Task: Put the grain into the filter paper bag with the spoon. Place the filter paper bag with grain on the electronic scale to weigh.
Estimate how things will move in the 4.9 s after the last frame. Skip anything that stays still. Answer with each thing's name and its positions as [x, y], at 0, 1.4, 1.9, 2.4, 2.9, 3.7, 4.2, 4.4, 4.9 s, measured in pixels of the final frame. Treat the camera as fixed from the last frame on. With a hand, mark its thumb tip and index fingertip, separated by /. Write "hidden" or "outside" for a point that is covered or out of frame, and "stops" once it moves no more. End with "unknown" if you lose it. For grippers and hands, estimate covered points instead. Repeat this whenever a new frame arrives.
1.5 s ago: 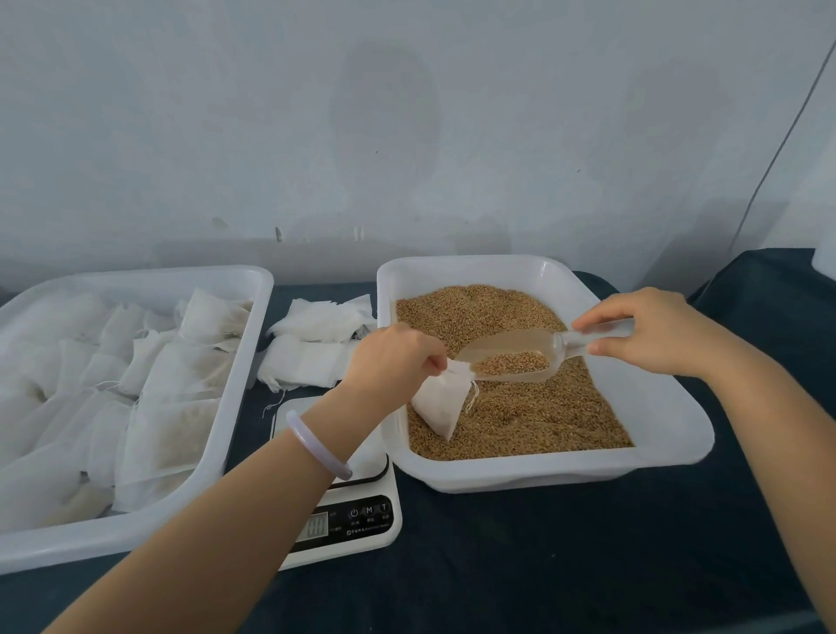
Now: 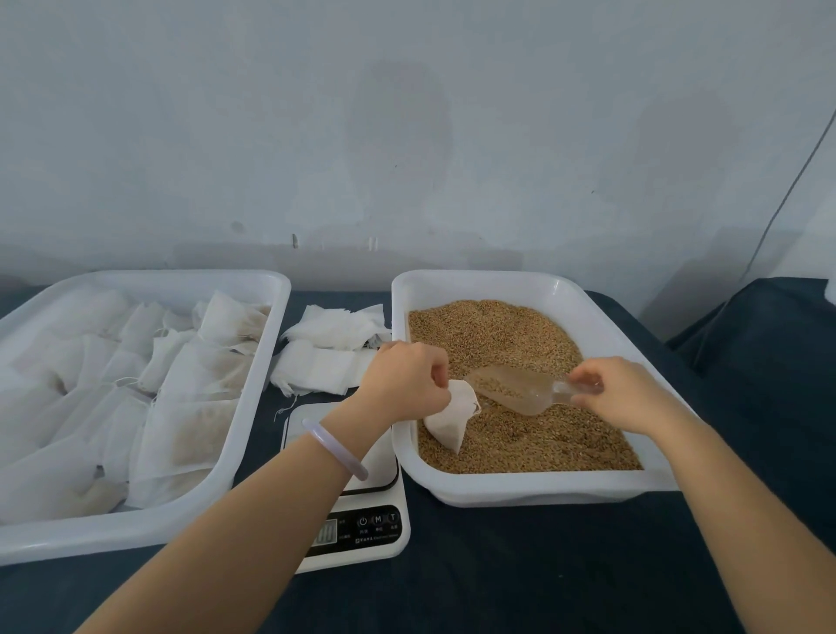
clear plastic scoop: [538, 390] [522, 406] stops
white filter paper bag: [451, 414] [331, 416] [332, 426] [334, 418] [333, 421] [331, 421] [333, 420] [330, 416] [309, 386]
left hand: [438, 387]/[444, 390] [325, 414]/[305, 419] [329, 422]/[300, 425] [329, 417]/[330, 398] [326, 410]/[336, 386] [351, 414]/[337, 397] [333, 420]/[309, 418] [323, 403]/[325, 413] [315, 386]/[297, 387]
right hand: [567, 399]/[559, 378] [340, 407]/[364, 416] [333, 419]/[358, 426] [338, 417]/[333, 394] [343, 413]/[333, 392] [333, 402]/[333, 391] [335, 398]/[335, 386] [328, 413]/[331, 387] [315, 369]/[319, 361]

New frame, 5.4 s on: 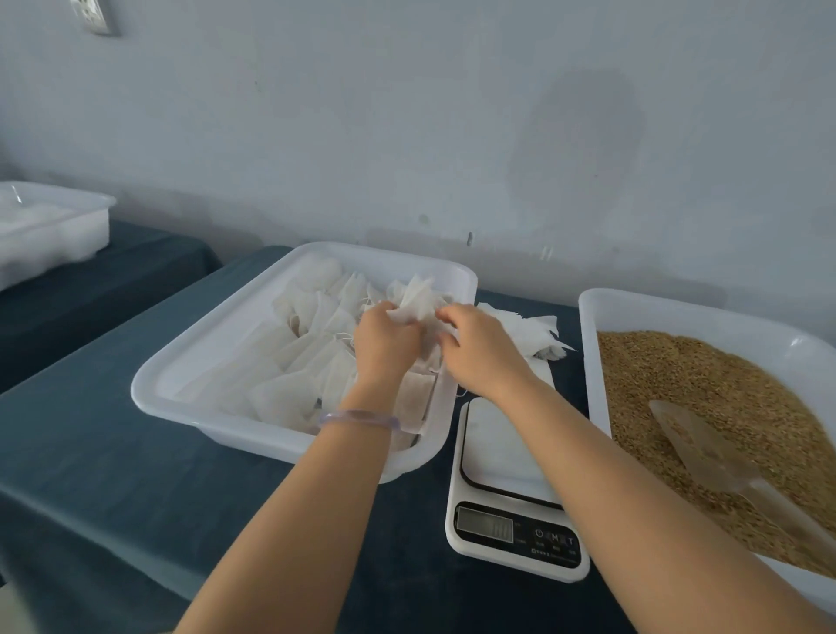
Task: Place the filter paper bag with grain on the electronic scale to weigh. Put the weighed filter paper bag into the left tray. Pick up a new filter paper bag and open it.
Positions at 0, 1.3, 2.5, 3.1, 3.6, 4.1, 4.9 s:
white filter paper bag: [419, 318] [408, 336] [404, 346] stops
white filter paper bag: hidden [487, 343] [541, 371] [546, 362] [545, 351] [535, 364] [532, 384]
left hand: [413, 328]/[410, 330] [379, 331]/[377, 296] [545, 431]/[542, 321] [519, 370]/[524, 384] [518, 338]/[520, 345] [528, 368]/[522, 375] [548, 402]/[544, 381]
right hand: [439, 328]/[434, 315] [500, 318]/[488, 307] [560, 362]/[552, 357] [569, 341]/[564, 365] [554, 376]/[565, 377] [559, 371]/[567, 335] [541, 389]/[547, 383]

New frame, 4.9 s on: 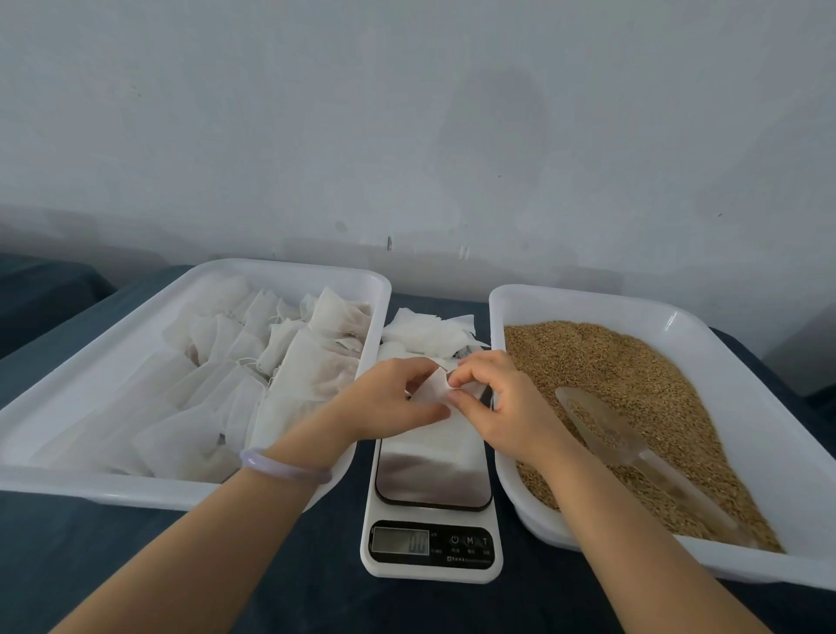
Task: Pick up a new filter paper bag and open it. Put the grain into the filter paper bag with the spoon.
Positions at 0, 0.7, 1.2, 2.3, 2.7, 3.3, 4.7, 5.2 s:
clear plastic scoop: [631, 446] [631, 446] [631, 446] [615, 435] [590, 432] [602, 469] [674, 409] [680, 420]
white filter paper bag: [436, 391] [441, 385] [442, 377] [438, 387] [430, 371] [421, 378] [578, 413] [558, 403]
left hand: [454, 407]/[450, 386] [444, 415]/[446, 369] [472, 431]/[448, 328] [469, 415]/[431, 378] [444, 366]/[448, 376] [438, 389]/[411, 387] [581, 415]/[571, 370] [565, 410]/[557, 396]
right hand: [445, 395]/[445, 391] [439, 410]/[433, 383] [452, 379]/[438, 377] [640, 456]/[639, 441] [615, 450]/[602, 431] [631, 474]/[609, 452] [713, 431]/[711, 395] [737, 432]/[719, 396]

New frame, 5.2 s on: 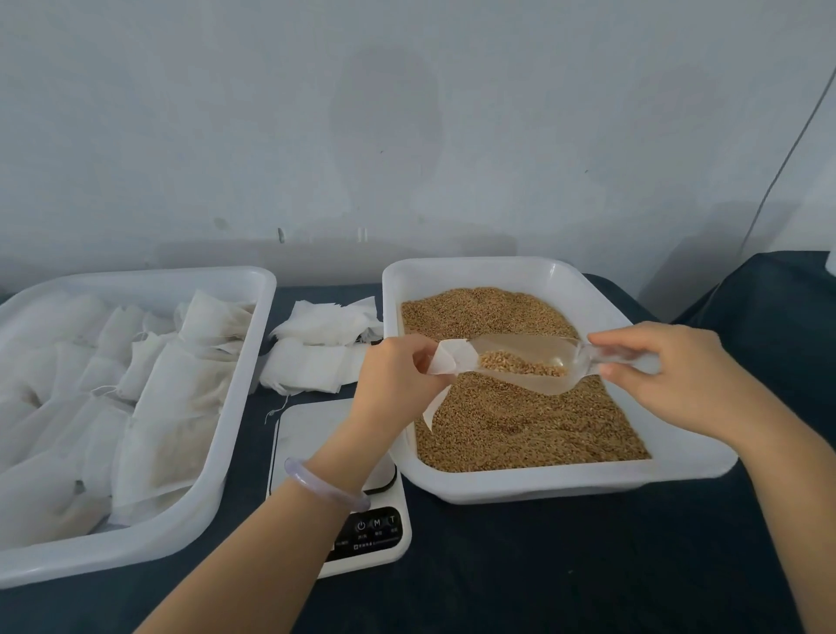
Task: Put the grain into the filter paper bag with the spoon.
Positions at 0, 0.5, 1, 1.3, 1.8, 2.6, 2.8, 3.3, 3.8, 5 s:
clear plastic scoop: [551, 362] [542, 367] [539, 374] [526, 360] [500, 344] [510, 362] [522, 357] [524, 420] [540, 366] [538, 377]
white filter paper bag: [447, 369] [450, 379] [456, 398] [452, 397] [448, 403] [444, 420] [446, 417] [437, 415] stops
left hand: [454, 373]/[444, 361] [480, 403]/[470, 355] [488, 419]/[479, 328] [485, 412]/[469, 300] [467, 394]/[447, 296] [440, 391]/[456, 388] [441, 383]/[447, 385] [427, 379]/[432, 383] [423, 386]/[430, 385] [421, 377]/[431, 377]
right hand: [595, 363]/[580, 334] [580, 358]/[564, 332] [573, 359]/[552, 336] [555, 343]/[530, 320] [529, 306]/[494, 288] [538, 335]/[515, 322] [557, 333]/[536, 314] [546, 408]/[528, 396] [576, 361]/[558, 338] [563, 383]/[553, 360]

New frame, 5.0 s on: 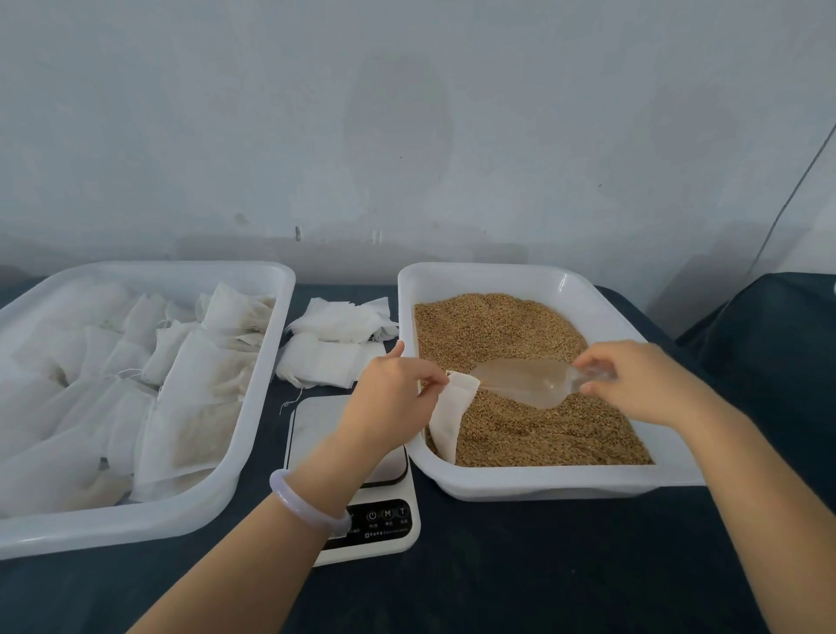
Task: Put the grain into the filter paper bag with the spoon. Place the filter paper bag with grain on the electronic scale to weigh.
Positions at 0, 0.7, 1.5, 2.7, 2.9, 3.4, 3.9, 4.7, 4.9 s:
clear plastic scoop: [549, 382] [533, 416] stops
white filter paper bag: [451, 413] [390, 353] [341, 407] [340, 407] [340, 407] [340, 409] [340, 403] [336, 411] [351, 393]
left hand: [436, 376]/[445, 376] [387, 317]/[388, 291] [333, 415]/[326, 408] [340, 395]/[349, 366] [341, 395]/[349, 367] [339, 392]/[348, 366] [338, 356]/[347, 357] [362, 426]/[381, 400] [364, 423]/[378, 394]
right hand: [573, 389]/[563, 367] [371, 352]/[375, 356] [362, 395]/[367, 406] [340, 412]/[340, 381] [335, 411]/[340, 377] [338, 410]/[340, 378] [346, 390]/[341, 365] [349, 371]/[353, 374] [355, 357]/[369, 365]

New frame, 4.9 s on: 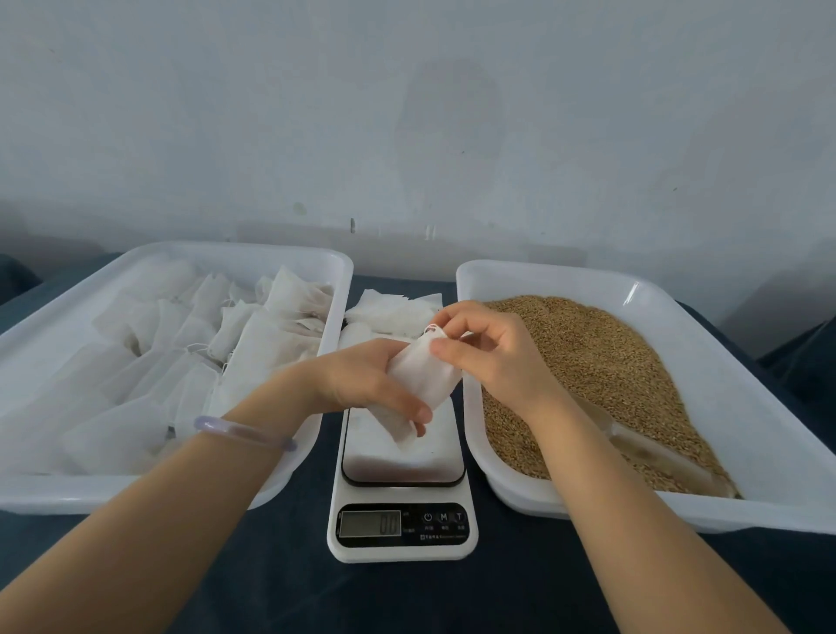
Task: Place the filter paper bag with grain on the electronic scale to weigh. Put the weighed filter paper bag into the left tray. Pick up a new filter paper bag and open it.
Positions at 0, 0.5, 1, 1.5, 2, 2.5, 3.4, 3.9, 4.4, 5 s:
clear plastic scoop: [611, 429] [611, 429] [611, 429] [611, 429] [604, 429] [568, 366] [559, 392] [574, 386] [574, 396] [584, 363]
white filter paper bag: [417, 384] [409, 380] [423, 363] [420, 368] [419, 347] [418, 344] [408, 337] [403, 336] [407, 336] [481, 323]
left hand: [428, 418]/[441, 389] [430, 418]/[443, 389] [426, 419]/[436, 390] [423, 427]/[433, 404] [426, 395]/[424, 379] [427, 394]/[425, 378] [420, 396]/[419, 372] [418, 394]/[418, 372] [420, 394]/[423, 370] [490, 373]/[491, 345]
right hand: [424, 347]/[438, 356] [428, 336]/[426, 348] [444, 305]/[450, 361] [439, 345]/[428, 342] [613, 462]/[607, 422] [596, 397]/[583, 376] [587, 404]/[572, 384] [604, 386]/[595, 361] [608, 395]/[595, 372] [612, 378]/[601, 351]

